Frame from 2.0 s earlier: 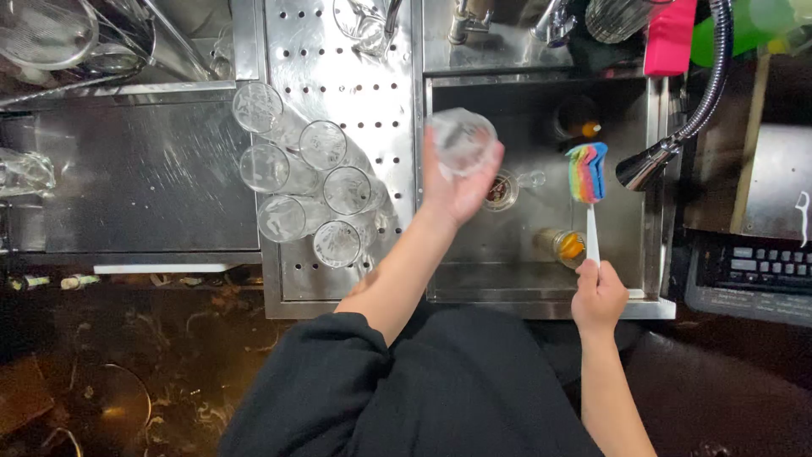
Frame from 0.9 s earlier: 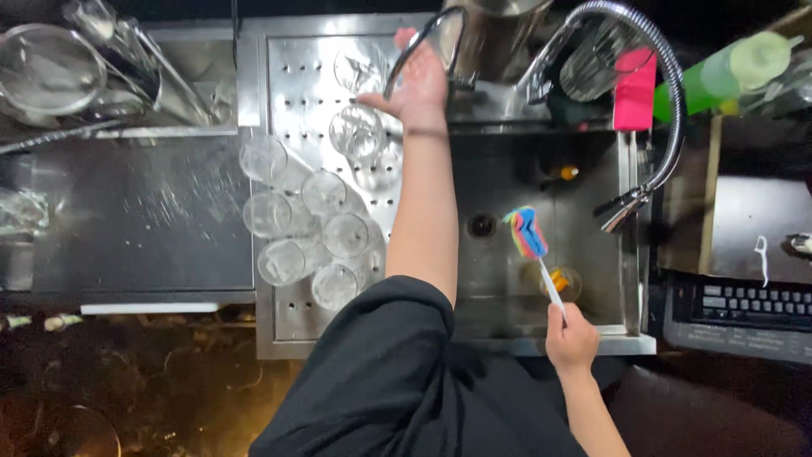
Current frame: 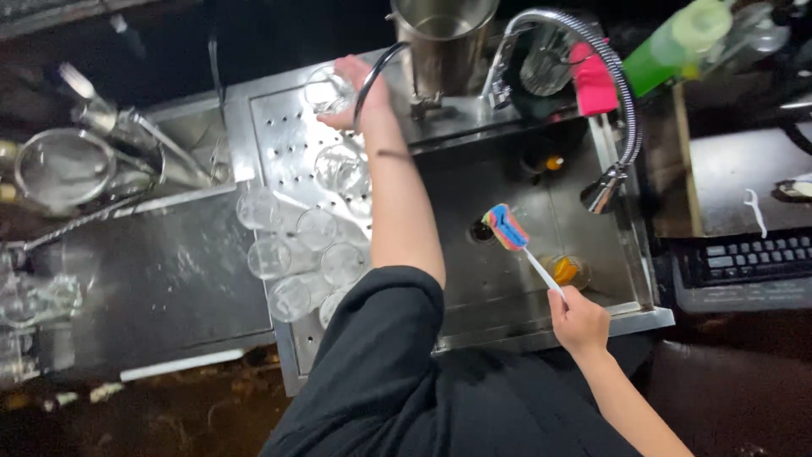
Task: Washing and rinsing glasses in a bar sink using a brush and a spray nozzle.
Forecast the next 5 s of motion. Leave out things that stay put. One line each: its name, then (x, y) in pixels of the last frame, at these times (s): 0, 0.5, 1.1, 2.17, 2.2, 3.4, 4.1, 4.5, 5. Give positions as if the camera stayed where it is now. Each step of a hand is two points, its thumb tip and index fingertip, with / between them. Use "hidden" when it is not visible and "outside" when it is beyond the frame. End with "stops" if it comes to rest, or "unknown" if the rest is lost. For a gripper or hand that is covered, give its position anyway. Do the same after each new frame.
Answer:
short clear glass tumbler: (330, 93) (377, 133) (450, 202) (444, 239) (445, 239) (460, 266) (447, 253) stops
rainbow sponge brush with white handle: (506, 228) (511, 229) (470, 213) (449, 240) (456, 239) (479, 234) (442, 270) (470, 255) (450, 271)
left hand: (320, 118)/(337, 74) (367, 139)/(384, 138) (468, 222)/(445, 195) (448, 248)/(436, 206) (445, 249)/(433, 207) (441, 257)/(466, 232) (428, 245)/(435, 253) (413, 237)/(442, 226) (415, 248)/(435, 217)
right hand: (551, 292)/(559, 303) (553, 300)/(554, 288) (529, 280)/(526, 274) (507, 309)/(501, 326) (513, 310)/(507, 326) (528, 303)/(543, 316) (512, 319)/(522, 322) (529, 312)/(542, 321) (515, 312)/(532, 324)

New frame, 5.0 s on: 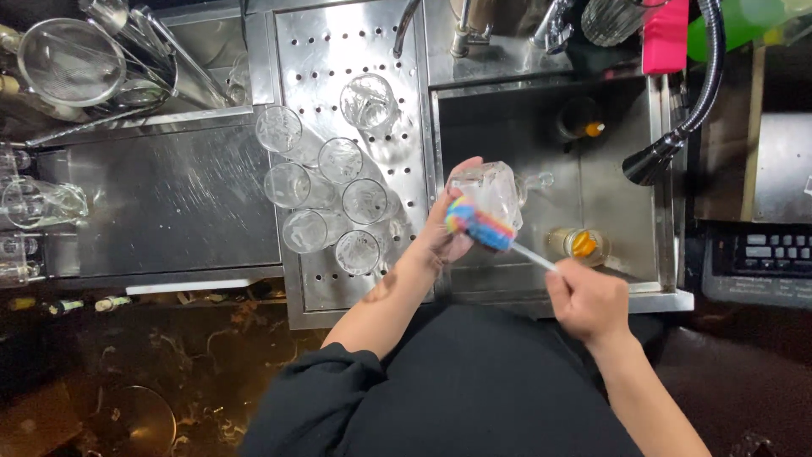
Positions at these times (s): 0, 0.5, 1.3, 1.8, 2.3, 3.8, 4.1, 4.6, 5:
short clear glass tumbler: (487, 198) (486, 210) (481, 202) (478, 206) (485, 196) (476, 207) (473, 224) (482, 215) (490, 211)
rainbow sponge brush with white handle: (481, 223) (534, 166) (484, 221) (514, 193) (469, 219) (522, 190) (525, 181) (549, 165) (515, 184)
left hand: (458, 190)/(480, 160) (451, 172)/(504, 177) (454, 187)/(483, 164) (444, 173)/(489, 159) (450, 169)/(475, 185) (460, 201)/(494, 180) (452, 219)/(497, 195) (450, 189)/(493, 201) (454, 179)/(505, 183)
right hand: (546, 273)/(561, 288) (571, 243)/(583, 259) (547, 267)/(550, 278) (562, 257)/(571, 278) (539, 261)/(550, 275) (568, 256)/(572, 277) (569, 247)/(583, 269) (576, 242)/(570, 256) (552, 256)/(549, 274)

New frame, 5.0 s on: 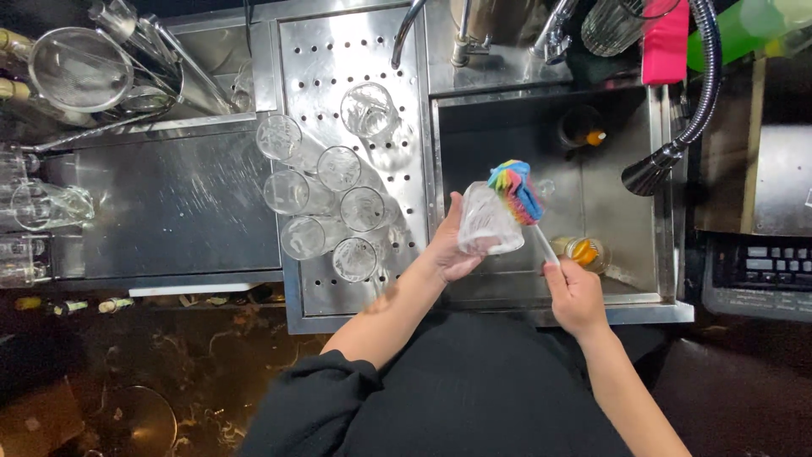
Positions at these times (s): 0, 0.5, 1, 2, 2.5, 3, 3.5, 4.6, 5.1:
short clear glass tumbler: (488, 220) (484, 214) (480, 211) (478, 227) (478, 229) (485, 229) (483, 224) (467, 226) (470, 227)
rainbow sponge brush with white handle: (515, 192) (500, 205) (506, 205) (497, 232) (542, 187) (558, 179) (652, 43) (601, 146) (611, 133)
left hand: (453, 187)/(504, 192) (473, 207)/(490, 193) (461, 199)/(485, 192) (456, 206)/(502, 196) (454, 206)/(500, 191) (469, 217)/(494, 204) (470, 212)/(490, 210) (447, 207)/(470, 212) (454, 211)/(477, 218)
right hand: (551, 265)/(549, 283) (547, 268)/(555, 289) (550, 264)/(559, 278) (556, 275)/(563, 295) (568, 262)/(568, 280) (574, 260)/(571, 268) (640, 110)/(649, 76) (574, 200)/(592, 188) (586, 128)/(596, 134)

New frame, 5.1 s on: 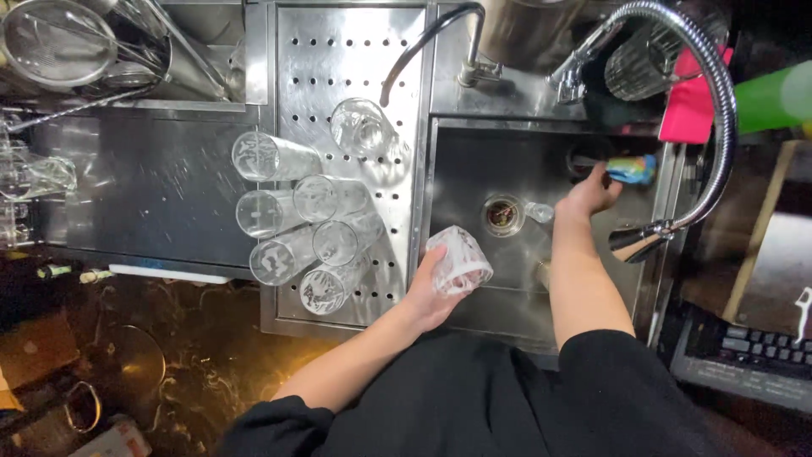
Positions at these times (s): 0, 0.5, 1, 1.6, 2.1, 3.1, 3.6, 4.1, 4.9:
short clear glass tumbler: (458, 260) (463, 258) (472, 255) (470, 257) (471, 259) (485, 265) (489, 251) (503, 239) (506, 218)
rainbow sponge brush with white handle: (629, 169) (621, 141) (575, 193) (691, 49) (681, 73) stops
chrome spray nozzle on flexible hose: (638, 240) (638, 240) (638, 240) (638, 240) (638, 240) (584, 199) (575, 227) (537, 234) (523, 229)
left hand: (444, 242)/(467, 251) (447, 239)/(471, 251) (457, 238)/(480, 250) (452, 242)/(480, 242) (454, 238)/(486, 251) (480, 246)/(490, 256) (483, 229)/(496, 242) (506, 218)/(512, 231) (517, 214)/(504, 207)
right hand: (603, 160)/(613, 166) (582, 150)/(603, 151) (568, 177)/(579, 172) (751, 72)/(673, 51) (685, 231)/(764, 230) (579, 194)/(579, 190) (663, 104)/(646, 89) (591, 202)/(540, 219) (594, 141)/(609, 99)

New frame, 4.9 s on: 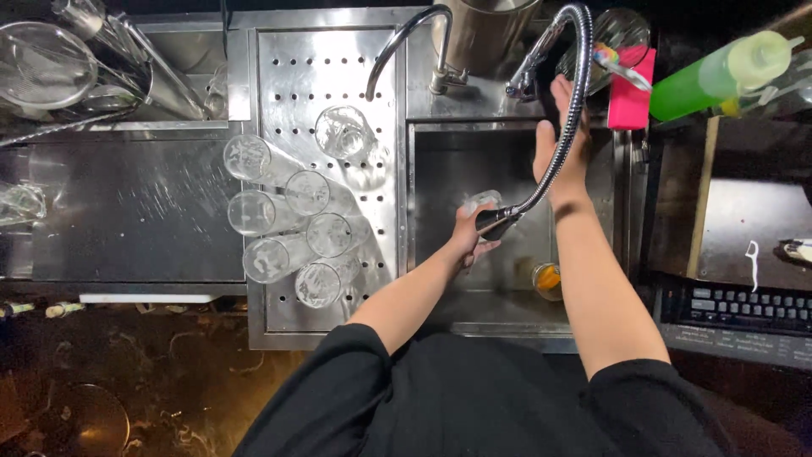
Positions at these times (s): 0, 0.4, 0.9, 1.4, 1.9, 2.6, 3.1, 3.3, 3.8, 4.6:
short clear glass tumbler: (480, 213) (483, 202) (478, 212) (508, 213) (498, 223) (508, 227) (501, 226) (500, 223) (501, 225) (508, 229)
chrome spray nozzle on flexible hose: (496, 222) (496, 222) (556, 225) (562, 218) stops
left hand: (490, 206)/(477, 205) (495, 194)/(482, 190) (473, 199)/(471, 203) (528, 216)/(498, 200) (495, 192)/(504, 208) (513, 200)/(510, 200) (501, 204)/(503, 203) (500, 213)/(496, 207) (493, 204)/(497, 207) (499, 204)/(516, 227)
right hand: (548, 122)/(556, 85) (534, 221)/(549, 207) (606, 198)/(593, 219) (559, 234)/(551, 243) (488, 240)/(509, 213) (501, 247)/(503, 237) (485, 241)/(483, 234) (487, 240)/(487, 233) (488, 246)/(489, 233) (479, 249)/(511, 228)

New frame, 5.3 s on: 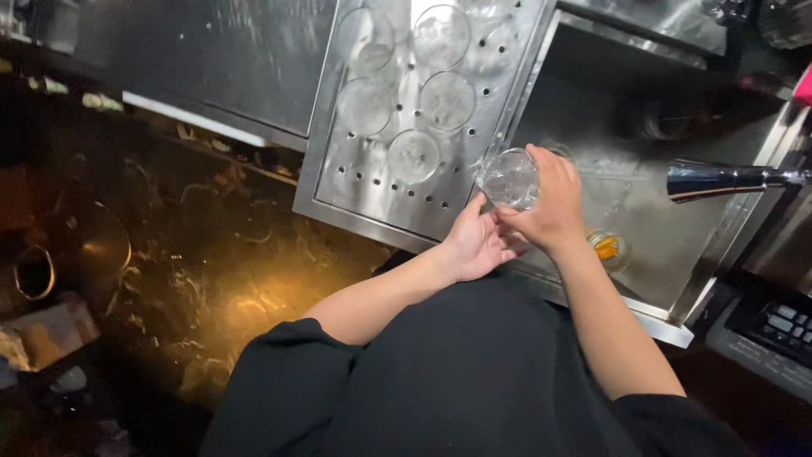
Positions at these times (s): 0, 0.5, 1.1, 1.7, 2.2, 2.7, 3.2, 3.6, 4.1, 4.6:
short clear glass tumbler: (514, 179) (523, 143) (590, 61) (626, 187) (642, 196) (619, 207) (595, 184) (586, 167) (572, 81) outside
left hand: (482, 192)/(517, 213) (489, 198)/(518, 205) (508, 186)/(538, 197) (615, 155)/(622, 167) (622, 176)/(656, 162) (606, 192)/(611, 202) (581, 210)/(582, 199) (555, 184)/(556, 185) (549, 175)/(546, 180) (552, 170)/(554, 172)
right hand: (502, 212)/(529, 148) (516, 166)/(527, 104) (571, 89)/(611, 37) (587, 201)/(648, 179) (605, 201)/(667, 183) (599, 212)/(657, 164) (565, 212)/(624, 163) (571, 190)/(612, 140) (556, 117)/(585, 43) (567, 26)/outside

